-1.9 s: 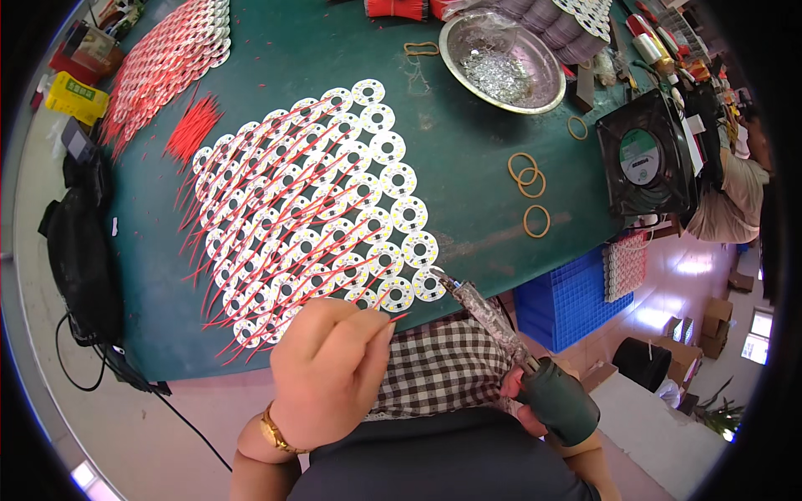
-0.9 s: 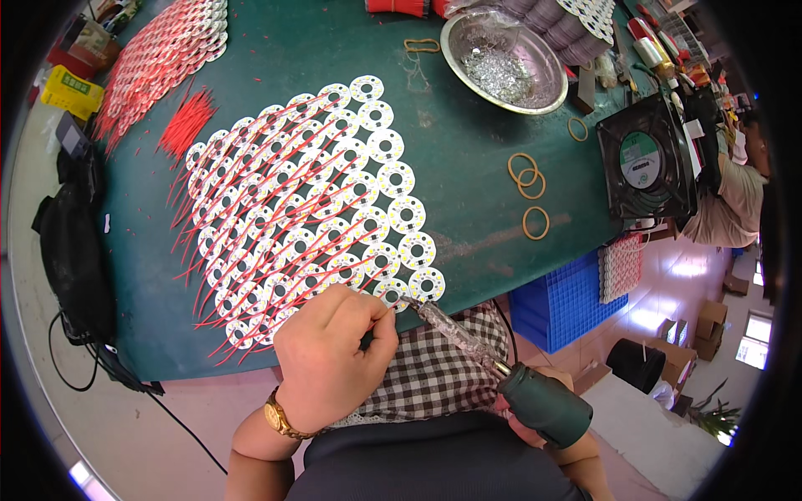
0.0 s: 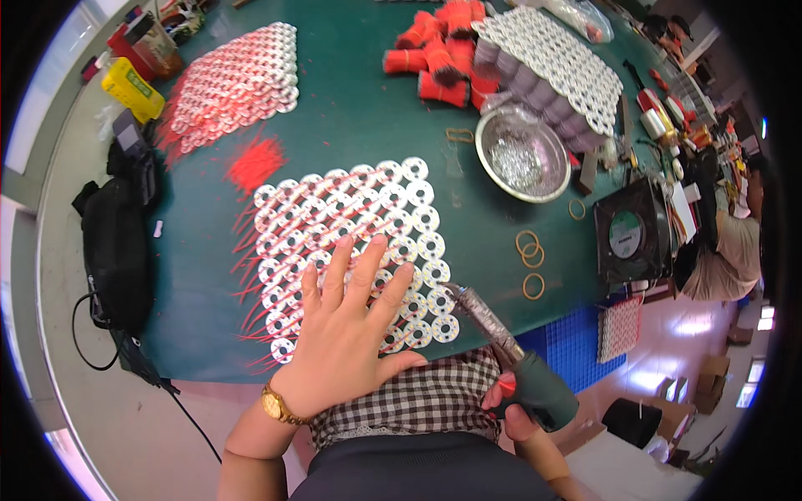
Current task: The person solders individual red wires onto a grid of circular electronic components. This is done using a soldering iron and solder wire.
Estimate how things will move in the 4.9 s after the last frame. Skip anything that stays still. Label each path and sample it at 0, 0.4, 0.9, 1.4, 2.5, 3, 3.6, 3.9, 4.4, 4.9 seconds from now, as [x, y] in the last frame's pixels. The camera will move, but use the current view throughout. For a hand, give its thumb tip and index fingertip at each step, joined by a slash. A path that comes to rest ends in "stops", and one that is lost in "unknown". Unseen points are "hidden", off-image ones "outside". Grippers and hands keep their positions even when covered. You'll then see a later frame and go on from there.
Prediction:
green soldering gun: [520, 361] [541, 271] [500, 183] [483, 183] [474, 190] [503, 209] [498, 260] [485, 283] [477, 295] [486, 279]
panel of white circular LED boards: [353, 261] [342, 275] [343, 286] stops
small bunch of red wires: hidden hidden hidden [257, 152] [244, 157] [235, 135] [361, 209] stops
left hand: [418, 359]/[405, 271] [388, 377]/[373, 300] [252, 151]/[246, 155] [255, 150]/[248, 153] [239, 160]/[238, 158] [226, 140]/[226, 139] [382, 200]/[370, 203] [377, 203]/[367, 206] stops
right hand: [499, 414]/[502, 375] [549, 348]/[519, 299] [519, 261]/[484, 224] [485, 245]/[472, 224] [473, 266]/[459, 222] [496, 279]/[481, 244] [493, 320]/[483, 297] [490, 347]/[474, 306] [475, 376]/[472, 333] [481, 336]/[481, 323]

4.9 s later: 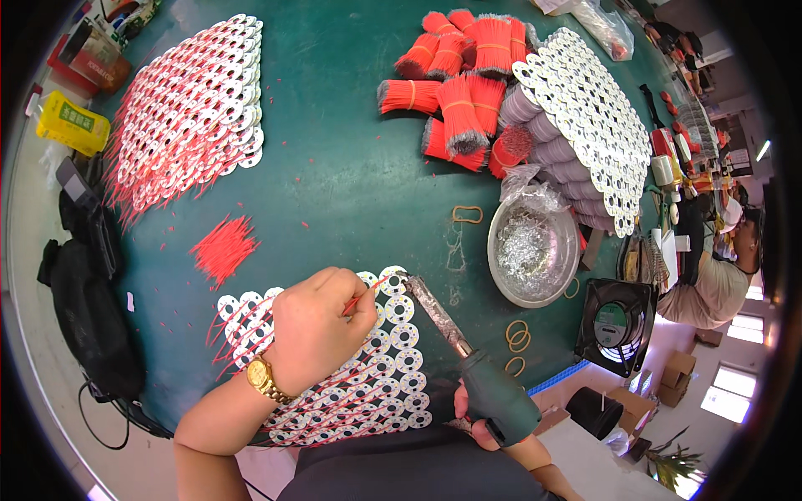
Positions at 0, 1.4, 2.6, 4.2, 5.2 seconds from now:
green soldering gun: [471, 359] [475, 355] [472, 359] [494, 369] [467, 372]
small bunch of red wires: [351, 304] [353, 303] [365, 309] [375, 314] [381, 306]
left hand: [366, 292]/[355, 299] [366, 290]/[357, 297] [378, 295]/[367, 305] [379, 313]/[369, 319] [378, 310]/[367, 315]
right hand: [459, 422]/[460, 395] [474, 431]/[461, 404] [472, 439]/[464, 395] [490, 456]/[469, 387] [476, 446]/[459, 406]

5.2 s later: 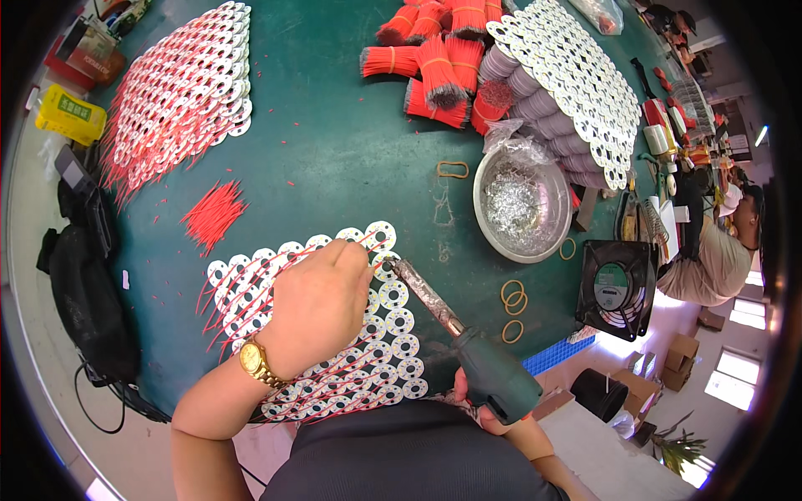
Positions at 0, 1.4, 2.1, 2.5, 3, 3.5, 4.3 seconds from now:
green soldering gun: [464, 339] [482, 353] [474, 349] [467, 349] [485, 342] [478, 349] [463, 351]
small bunch of red wires: [370, 267] [372, 268] [370, 264] [373, 261] [373, 267] [376, 276] [384, 282]
left hand: [367, 271]/[356, 275] [362, 272]/[355, 273] [361, 266]/[359, 265] [372, 268]/[361, 268] [371, 272]/[355, 275] [372, 280]/[366, 281] [379, 282]/[377, 283]
right hand: [475, 417]/[458, 377] [475, 435]/[460, 366] [462, 373]/[445, 390] [464, 428]/[443, 362] [503, 425]/[459, 363] [473, 426]/[458, 373] [449, 420]/[443, 381]

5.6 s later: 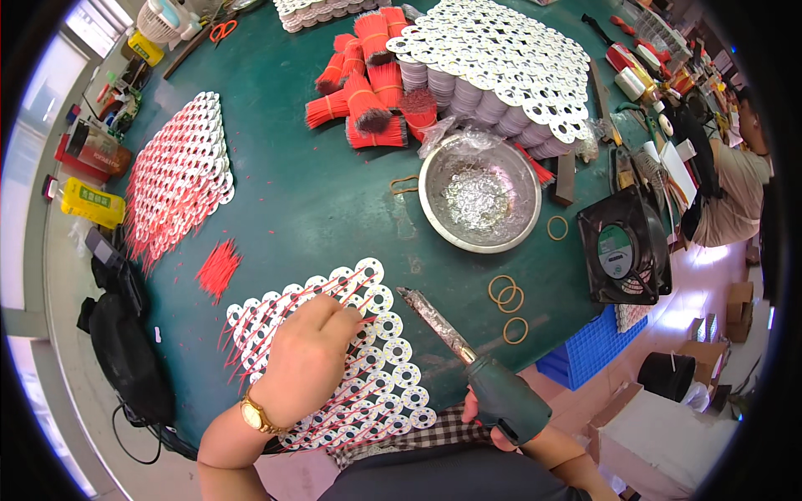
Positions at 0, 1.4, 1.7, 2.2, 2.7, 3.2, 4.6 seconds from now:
green soldering gun: [476, 366] [462, 373] [462, 373] [467, 376] [497, 379] [471, 386] [488, 385]
small bunch of red wires: [365, 322] [357, 311] [359, 309] [358, 308] [341, 320] [346, 339] [353, 323]
left hand: [359, 329]/[357, 325] [367, 309]/[358, 309] [364, 306]/[359, 310] [366, 306]/[359, 310] [349, 323]/[347, 319] [364, 329]/[355, 331] [364, 329]/[355, 330]
right hand: [477, 443]/[461, 397] [470, 440]/[456, 408] [469, 440]/[458, 414] [463, 442]/[460, 405] [486, 422]/[472, 401] [475, 453]/[464, 406] [475, 448]/[470, 400]

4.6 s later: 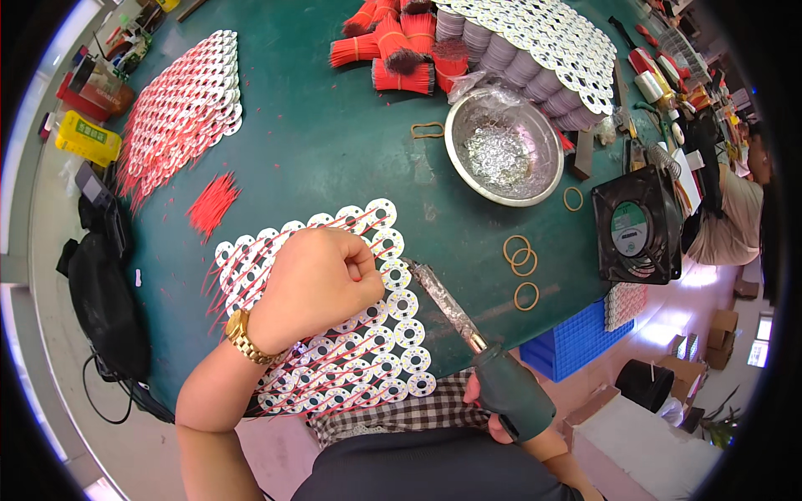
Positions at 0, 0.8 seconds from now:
green soldering gun: [486, 356] [466, 358]
right hand: [470, 423]/[464, 372] [453, 418]/[461, 375]

